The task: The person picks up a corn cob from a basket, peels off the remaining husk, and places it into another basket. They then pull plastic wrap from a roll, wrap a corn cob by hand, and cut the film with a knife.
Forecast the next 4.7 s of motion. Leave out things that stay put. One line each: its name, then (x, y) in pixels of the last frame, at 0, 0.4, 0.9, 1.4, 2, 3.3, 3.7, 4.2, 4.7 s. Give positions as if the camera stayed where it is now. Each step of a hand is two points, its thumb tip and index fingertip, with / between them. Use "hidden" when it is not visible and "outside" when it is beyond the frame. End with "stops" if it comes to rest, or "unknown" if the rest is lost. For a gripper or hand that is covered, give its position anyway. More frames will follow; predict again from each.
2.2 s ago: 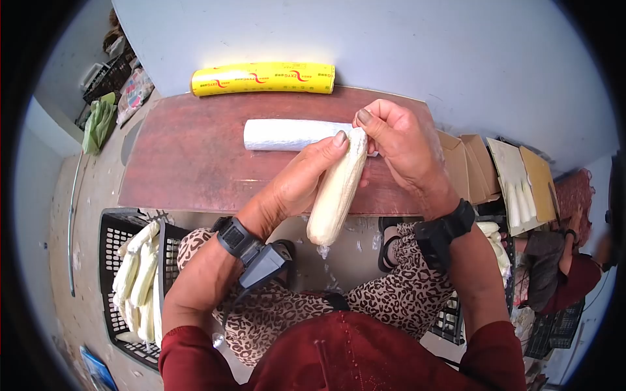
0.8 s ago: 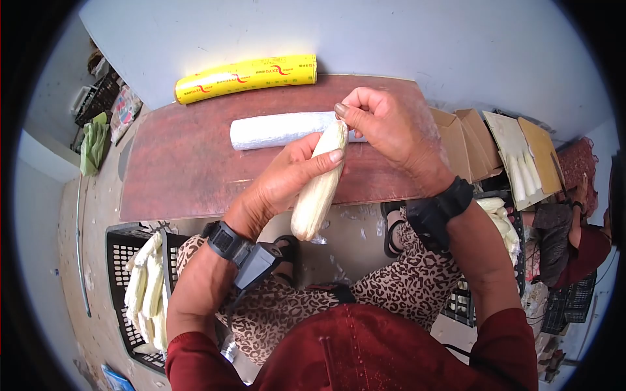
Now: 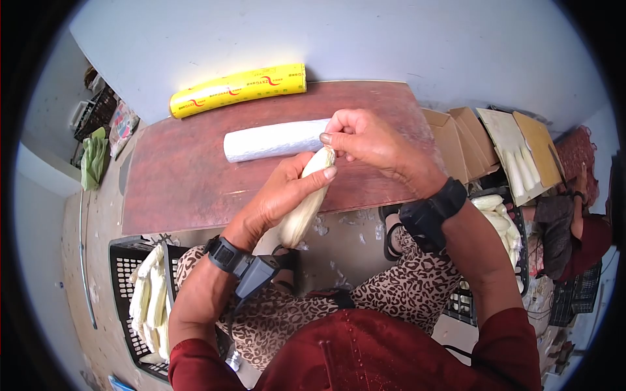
plastic-wrapped corn cob: (308, 197) (300, 192) (298, 193) (296, 195) (297, 196) (286, 193) (293, 188) (293, 188) (281, 173)
left hand: (333, 170)/(331, 175) (329, 166)/(327, 165) (330, 172)/(325, 168) (328, 168)/(327, 171) (330, 176)/(323, 171) (312, 164)/(306, 161) (317, 158)/(312, 155) (317, 155)/(312, 157) (300, 131)/(291, 136)
right hand: (323, 137)/(328, 144) (317, 136)/(317, 142) (314, 138)/(311, 144) (310, 133)/(312, 151) (308, 135)/(314, 144) outside outside/(268, 390) outside (285, 386)/(248, 373)

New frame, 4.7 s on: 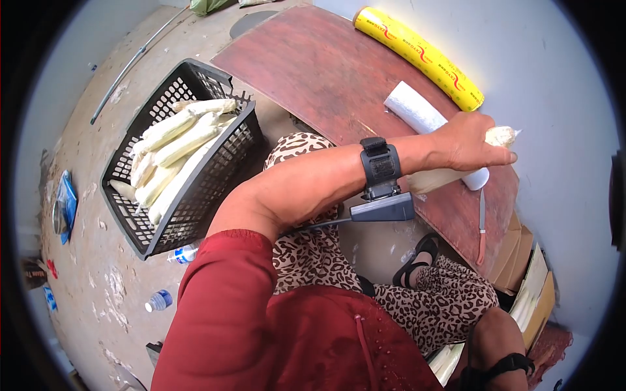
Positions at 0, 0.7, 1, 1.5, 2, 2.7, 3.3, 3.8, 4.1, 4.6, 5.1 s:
plastic-wrapped corn cob: (460, 163) (236, 71) (196, 98) (206, 103) (210, 109) (180, 113) (157, 116) (153, 116) (157, 118) (169, 123) (169, 123)
left hand: (511, 161)/(487, 150) (205, 39)/(215, 47) (166, 83)/(175, 90) (180, 98)/(187, 100) (203, 98)/(197, 103) (163, 110)/(165, 113) (138, 114)/(140, 119) (130, 118)/(126, 120) (224, 38)/(225, 40) (360, 145)/(353, 147) (368, 146)/(358, 152)
right hand: (378, 355)/(364, 325) (368, 324)/(358, 288) (361, 314)/(352, 274) (361, 304)/(353, 264) (369, 307)/(362, 270) (357, 308)/(349, 274) (358, 303)/(353, 266) (435, 389)/(447, 376) unknown

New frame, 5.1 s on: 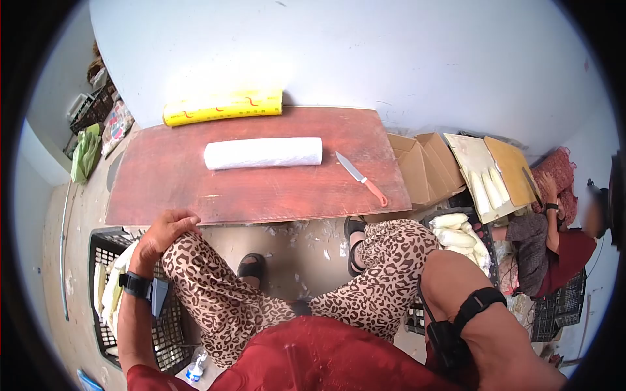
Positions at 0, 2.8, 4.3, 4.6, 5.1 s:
pale corn cob: (479, 193) hidden (304, 177) (310, 170) (315, 173)

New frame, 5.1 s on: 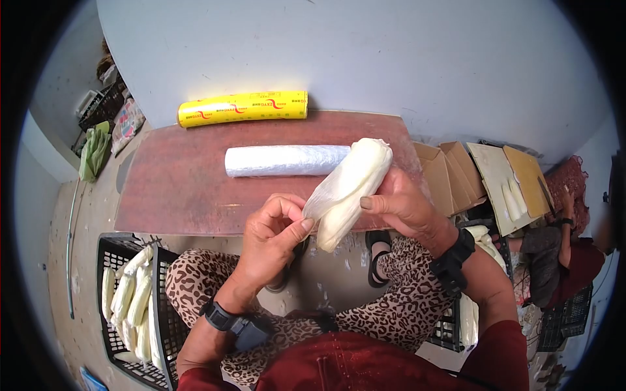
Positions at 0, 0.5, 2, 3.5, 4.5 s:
pale corn cob: (354, 194) (351, 217) (361, 183) (358, 191) (362, 186)
thin corn husk leaf: (330, 190) (253, 134) (302, 291) stops
left hand: (310, 220)/(302, 221) (208, 174)/(211, 173) (262, 203)/(260, 201) (239, 168)/(237, 170) (239, 166)/(234, 169)
right hand: (362, 201)/(347, 159) (362, 213)/(332, 198) (356, 182)/(350, 168) (358, 187)/(349, 180) (364, 178)/(349, 176)

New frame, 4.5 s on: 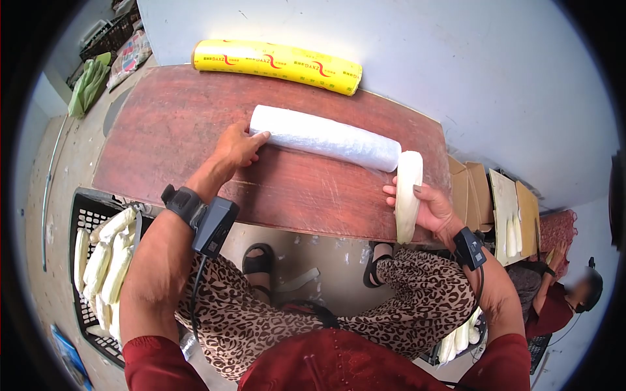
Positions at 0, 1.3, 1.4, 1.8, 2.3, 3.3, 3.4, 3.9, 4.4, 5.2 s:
pale corn cob: (408, 195) (399, 196) (398, 196) (399, 195) (401, 193) (458, 86) (475, 79) (490, 63) (468, 193) (381, 260)
white roll of plastic wrap: (326, 137) (330, 136) (330, 136) (330, 137) (331, 137) (341, 102) (349, 97) (345, 107) (351, 118) (343, 127)
left hand: (267, 133)/(258, 135) (258, 136)/(261, 144) (260, 135)/(263, 146) (264, 132)/(269, 145) (261, 144)/(264, 149) (272, 31)/(282, 30) (275, 15)/(283, 15) outside (239, 146)/(252, 158) (247, 248)/(247, 253)
right hand: (416, 190)/(394, 179) (400, 195)/(389, 182) (400, 196)/(389, 183) unknown

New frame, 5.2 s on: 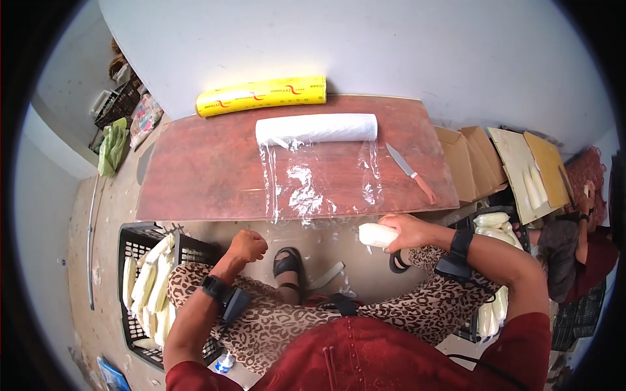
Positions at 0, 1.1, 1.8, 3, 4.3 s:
pale corn cob: (383, 236) (314, 205) (324, 212) (324, 205) (328, 200)
left hand: (264, 244)/(265, 250) (267, 246)/(270, 247) (261, 239)/(265, 246) (253, 213)/(258, 212) (319, 208)/(313, 191)
right hand: (389, 253)/(378, 230) (317, 225)/(298, 198) (325, 226)/(313, 197) (334, 210)/(329, 203) (372, 213)/(370, 177)

